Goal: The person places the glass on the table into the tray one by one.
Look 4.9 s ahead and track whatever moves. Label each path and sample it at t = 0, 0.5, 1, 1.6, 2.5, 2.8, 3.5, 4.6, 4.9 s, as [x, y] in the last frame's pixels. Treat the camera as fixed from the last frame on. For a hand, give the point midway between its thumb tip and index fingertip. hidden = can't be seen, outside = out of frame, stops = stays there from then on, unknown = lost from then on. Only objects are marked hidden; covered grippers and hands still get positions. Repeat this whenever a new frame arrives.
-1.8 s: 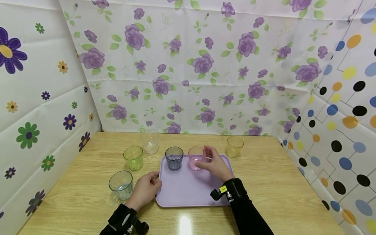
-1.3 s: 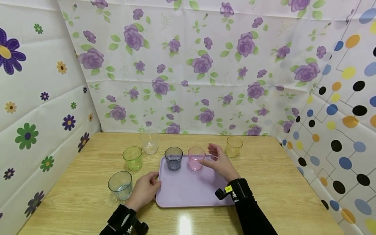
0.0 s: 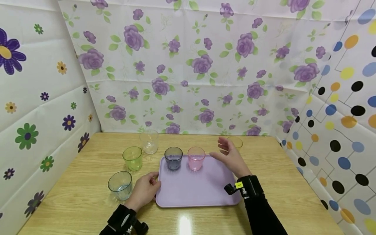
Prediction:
right hand: [213, 144] [218, 142] [222, 140] [230, 138] [237, 139] [238, 140] [237, 143] [233, 143] [232, 143]

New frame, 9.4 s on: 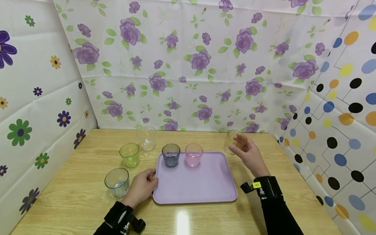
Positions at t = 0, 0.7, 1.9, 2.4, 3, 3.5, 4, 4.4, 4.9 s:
yellow glass: [234, 142] [229, 145] [218, 151] [217, 153] [217, 155] stops
right hand: [230, 139] [225, 142] [213, 149] [213, 149] [213, 151] stops

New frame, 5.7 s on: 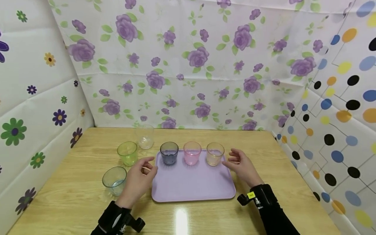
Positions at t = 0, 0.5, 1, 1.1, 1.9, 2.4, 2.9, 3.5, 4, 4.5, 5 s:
light blue glass: [116, 181] [116, 181] [116, 181] [116, 181] [116, 181] [116, 181] [116, 181] [118, 179] [128, 174] [137, 172] [147, 168]
left hand: [154, 161] [150, 155] [124, 151] [118, 152] [118, 169] [121, 173] [121, 175] [123, 176] [133, 172] [142, 169] [151, 165]
right hand: [224, 154] [228, 168] [227, 172] stops

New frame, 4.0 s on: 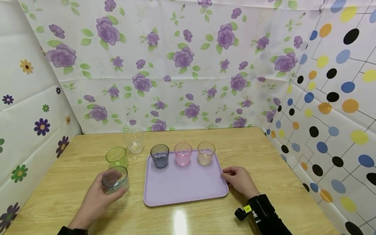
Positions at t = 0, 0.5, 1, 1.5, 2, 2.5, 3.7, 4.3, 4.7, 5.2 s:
light blue glass: [116, 180] [126, 177] [136, 172] [144, 169] [152, 166] [161, 165] [182, 165] [191, 165] [198, 167] [205, 171]
left hand: [122, 177] [131, 174] [141, 169] [149, 167] [156, 164] [164, 164] [184, 164] [193, 165] [199, 167] [206, 170]

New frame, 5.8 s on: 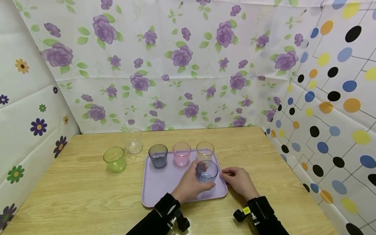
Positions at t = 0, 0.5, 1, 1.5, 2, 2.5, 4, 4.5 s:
left hand: [208, 172] [210, 173] [212, 174] [211, 174] [207, 170] [197, 163] [158, 141] [143, 137]

